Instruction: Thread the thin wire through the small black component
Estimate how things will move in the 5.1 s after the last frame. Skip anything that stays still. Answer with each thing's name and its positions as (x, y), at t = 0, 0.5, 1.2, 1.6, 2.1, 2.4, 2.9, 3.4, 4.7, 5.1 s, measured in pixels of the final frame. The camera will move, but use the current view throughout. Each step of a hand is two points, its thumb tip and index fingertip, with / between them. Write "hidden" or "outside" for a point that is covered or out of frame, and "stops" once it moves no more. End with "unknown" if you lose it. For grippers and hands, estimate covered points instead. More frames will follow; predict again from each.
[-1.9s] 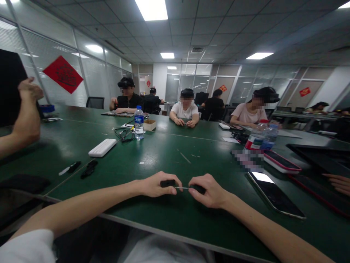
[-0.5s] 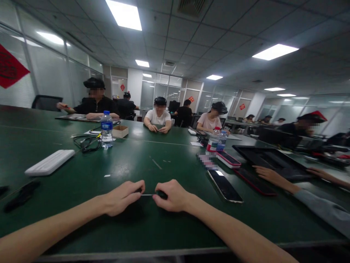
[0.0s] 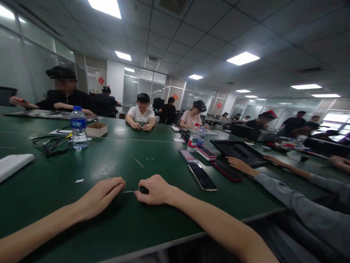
small black component: (119, 188) (121, 184) (119, 184) (117, 182) (117, 184) (119, 185) (119, 186) (118, 186) (118, 186) (116, 179)
thin black-handled screwdriver: (139, 191) (143, 185) (143, 184) (144, 180) (141, 183) (142, 183) (141, 185) (142, 185) (142, 188) (142, 183)
left hand: (123, 184)/(124, 191) (123, 185)/(122, 182) (119, 187)/(124, 182) (120, 183)/(124, 179) (119, 186)/(124, 182) (122, 187)/(125, 183) (121, 190)/(125, 185) (123, 190)/(125, 186) (124, 190)/(125, 189) (124, 183)/(126, 182)
right hand: (136, 195)/(141, 191) (138, 188)/(146, 186) (138, 185)/(144, 186) (139, 182)/(144, 183) (137, 185)/(143, 186) (139, 184)/(145, 186) (139, 187)/(146, 188) (138, 186)/(145, 188) (138, 189)/(140, 191) (138, 184)/(138, 189)

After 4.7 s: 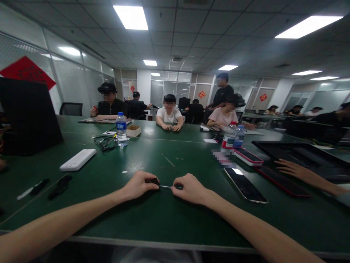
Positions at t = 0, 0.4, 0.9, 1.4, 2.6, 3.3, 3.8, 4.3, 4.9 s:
small black component: (153, 182) (152, 175) (153, 177) (154, 175) (156, 170) (155, 174) (154, 175) (154, 172) (157, 180)
thin black-handled screwdriver: (174, 187) (175, 183) (175, 184) (175, 183) (176, 177) (175, 178) (174, 182) (174, 181) (175, 172)
left hand: (159, 186)/(160, 185) (159, 180)/(160, 179) (159, 181)/(159, 180) (158, 179)/(160, 178) (160, 174)/(161, 170) (160, 177)/(161, 173) (159, 178)/(161, 175) (159, 176)/(160, 174) (162, 181)/(161, 178)
right hand: (171, 188)/(172, 190) (172, 183)/(171, 188) (172, 184)/(172, 186) (171, 183)/(170, 188) (174, 176)/(173, 178) (175, 178)/(175, 181) (173, 180)/(173, 185) (172, 180)/(170, 183) (172, 172)/(170, 176)

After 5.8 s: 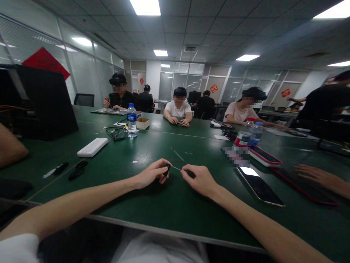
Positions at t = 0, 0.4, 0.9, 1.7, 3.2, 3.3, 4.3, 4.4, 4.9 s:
small black component: (166, 170) (164, 169) (163, 173) (161, 175) (160, 176) (159, 177) (159, 173) stops
thin black-handled screwdriver: (185, 172) (185, 173) (183, 176) (182, 178) stops
left hand: (169, 167)/(171, 166) (167, 165)/(169, 167) (168, 165)/(167, 171) (169, 166)/(164, 172) (169, 166)/(164, 173) (169, 165)/(164, 173) (166, 159)/(163, 169) stops
right hand: (182, 172)/(182, 173) (182, 172)/(181, 173) (180, 176)/(180, 176) (179, 179)/(179, 178) (177, 179)/(177, 179) (177, 180)/(177, 180) stops

